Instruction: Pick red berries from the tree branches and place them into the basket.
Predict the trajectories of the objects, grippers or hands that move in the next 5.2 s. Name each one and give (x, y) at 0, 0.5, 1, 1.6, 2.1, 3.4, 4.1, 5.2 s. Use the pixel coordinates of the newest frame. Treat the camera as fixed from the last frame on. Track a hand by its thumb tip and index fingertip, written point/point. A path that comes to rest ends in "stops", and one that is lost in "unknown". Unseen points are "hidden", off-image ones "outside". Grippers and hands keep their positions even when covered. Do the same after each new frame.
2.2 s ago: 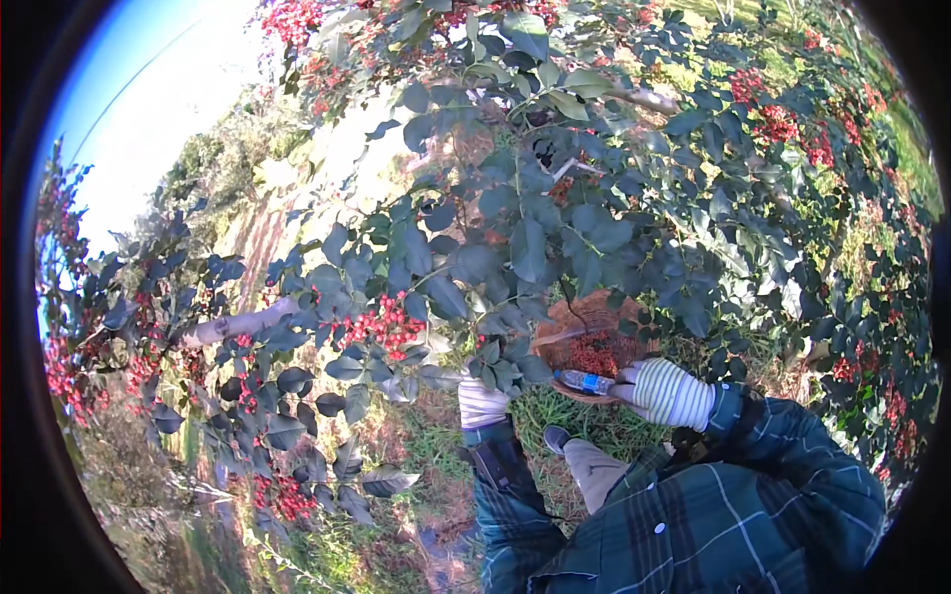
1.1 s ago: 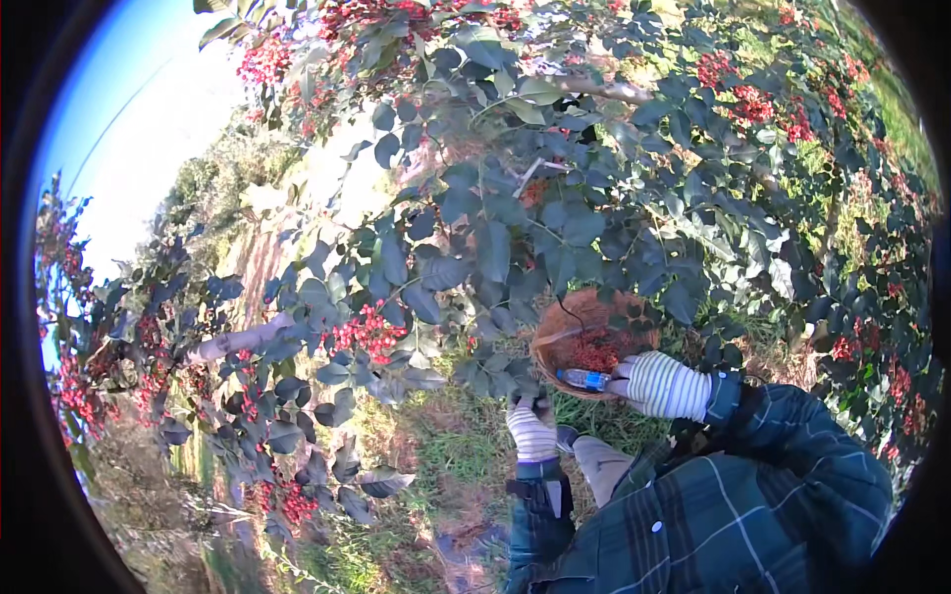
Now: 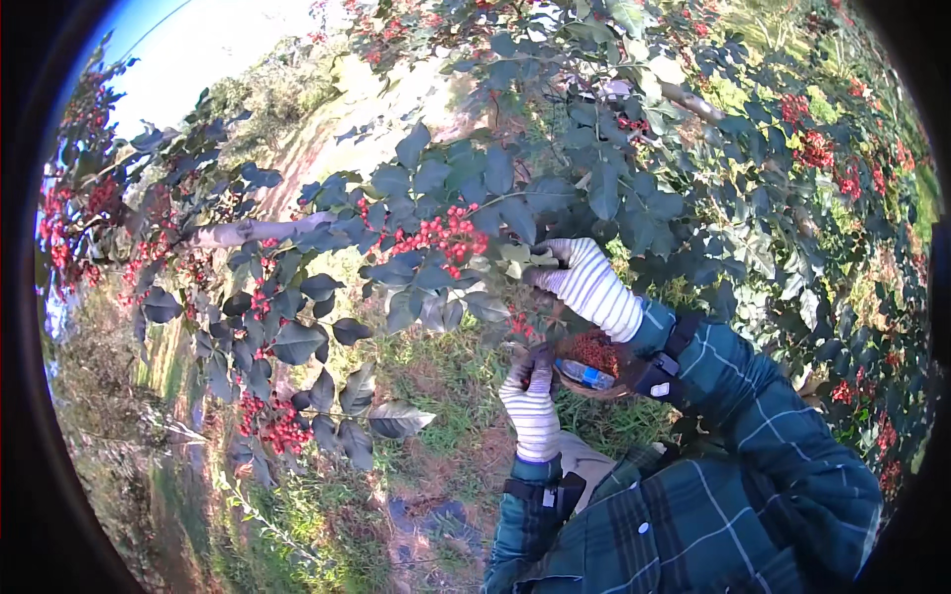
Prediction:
small red berry cluster: (522, 325) (522, 323) (512, 328) (568, 371) hidden hidden hidden hidden
red berry cluster: (458, 238) (458, 238) (458, 238) (458, 238) (458, 238) (482, 251) (476, 261) (491, 275)
handful of red berries: (419, 238) (419, 238) (419, 238) (419, 238) (419, 238) (419, 238) (415, 255) (413, 346)
left hand: (540, 359)/(538, 349) (531, 320)/(507, 306) (521, 320)/(511, 307) (548, 356)/(557, 346) (591, 385)/(592, 362) (425, 295)/(416, 297) (413, 262)/(403, 248) (388, 341)/(373, 329)
right hand: (529, 279)/(523, 262) (548, 288)/(540, 275) (544, 323)/(527, 296) (528, 291)/(538, 276) (576, 304)/(581, 288) (490, 252)/(476, 240) (471, 265)/(465, 231) (497, 267)/(477, 244)

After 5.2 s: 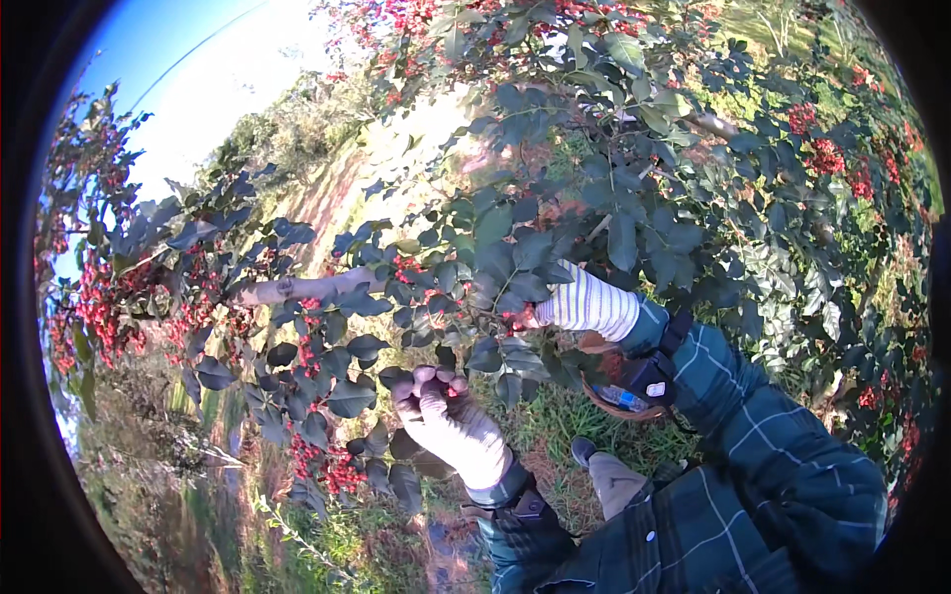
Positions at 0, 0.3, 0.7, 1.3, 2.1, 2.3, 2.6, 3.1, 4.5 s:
red berry cluster: (517, 318) (541, 318) (597, 361) (623, 395) (639, 394) (631, 401) (639, 364) hidden hidden
handful of red berries: (446, 391) (425, 358) (410, 342) (409, 311) (420, 323) (427, 364) (568, 395) hidden hidden
left hand: (424, 385)/(410, 374) (445, 326)/(422, 317) (424, 318)/(415, 308) (419, 299)/(402, 292) (434, 310)/(418, 287) (443, 353)/(423, 338) (543, 378)/(543, 370) (646, 371)/(644, 348) (550, 430)/(541, 416)
right hand: (523, 309)/(503, 288) (526, 336)/(509, 301) (592, 383)/(570, 324) (627, 412)/(601, 357) (637, 410)/(614, 371) (633, 407)/(613, 373) (645, 380)/(629, 363) (635, 386)/(634, 374) (473, 324)/(482, 275)

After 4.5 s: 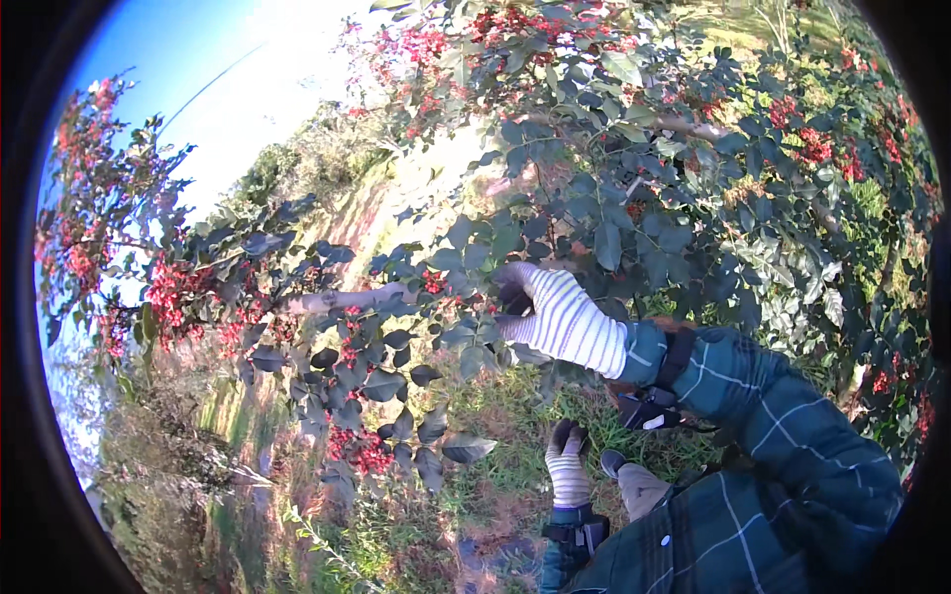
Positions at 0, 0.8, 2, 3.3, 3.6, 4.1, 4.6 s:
wicker basket with hook: (646, 371) (646, 371) (648, 373) (590, 438) (545, 469) (546, 449) (559, 450)
thick berry tree branch: (345, 301) (345, 301) (345, 301) (345, 301) (345, 301) (345, 301) (366, 322)
left hand: (574, 434)/(566, 422) (584, 463)/(579, 454) (525, 508)/(519, 502) (537, 530)/(535, 523) (509, 537)/(510, 530) (375, 487)/(364, 483) (374, 331)/(349, 300)
right hand: (497, 327)/(503, 285) (569, 338)/(566, 328) (648, 365)/(655, 343) (537, 406)/(532, 394) (499, 414)/(502, 415) (522, 430)/(530, 428) (534, 423)/(541, 419)

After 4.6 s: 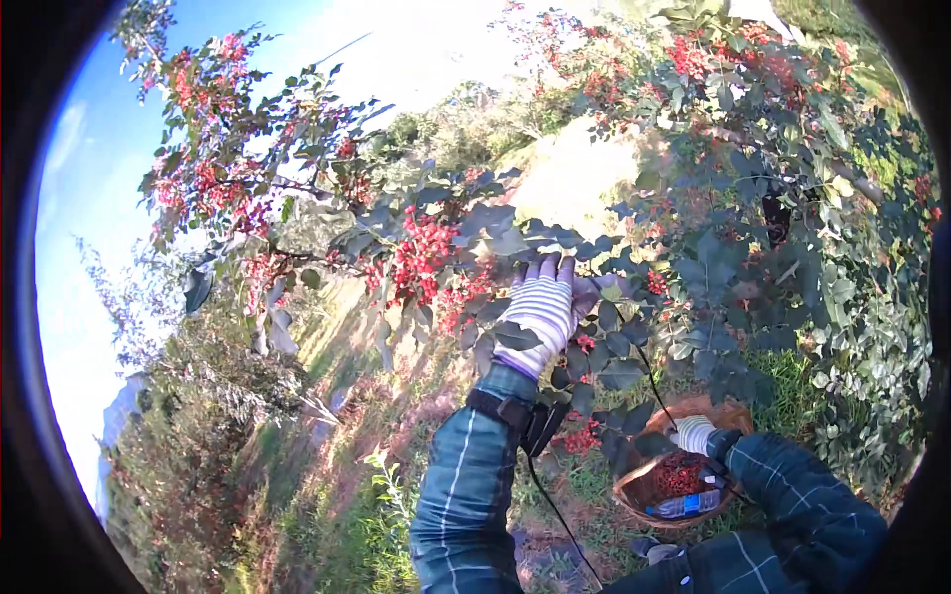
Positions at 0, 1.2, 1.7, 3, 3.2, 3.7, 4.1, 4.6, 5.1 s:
wicker basket with hook: (681, 468) (673, 435) stops
thick berry tree branch: (582, 288) (609, 295) (607, 294) (601, 299) stops
left hand: (590, 299)/(567, 261) (597, 315)/(590, 284) stops
right hand: (667, 435)/(673, 433) (670, 282)/(667, 271) (670, 283)/(674, 268) (680, 280)/(668, 261) (679, 287)/(667, 267) (677, 292)/(661, 261) (670, 274)/(658, 245) (665, 337)/(652, 326) (670, 288)/(663, 273)

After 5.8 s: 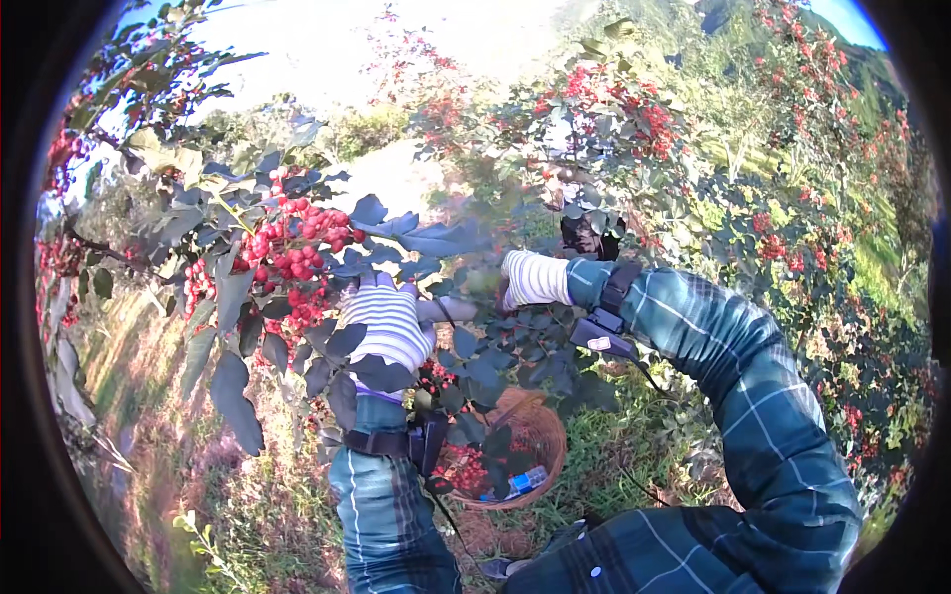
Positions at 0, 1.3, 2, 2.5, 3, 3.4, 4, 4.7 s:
thick berry tree branch: hidden (446, 305) (424, 292) stops
right hand: (500, 316)/(510, 299) (563, 360)/(572, 327) (541, 390)/(541, 383) (536, 389)/(534, 380) (535, 392)/(533, 387) (539, 386)/(537, 382) stops

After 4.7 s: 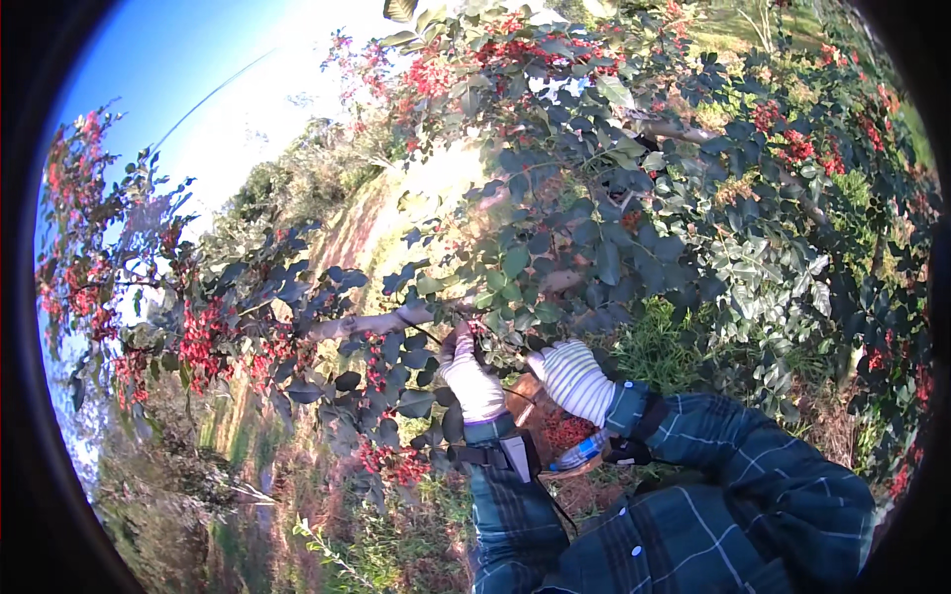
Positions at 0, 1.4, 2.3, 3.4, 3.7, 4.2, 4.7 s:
left hand: (461, 329)/(464, 327) (471, 343)/(457, 329) (487, 339)/(484, 320) (516, 398)/(501, 389) (482, 346)/(490, 339) (483, 355)/(481, 348) (521, 410)/(512, 408)

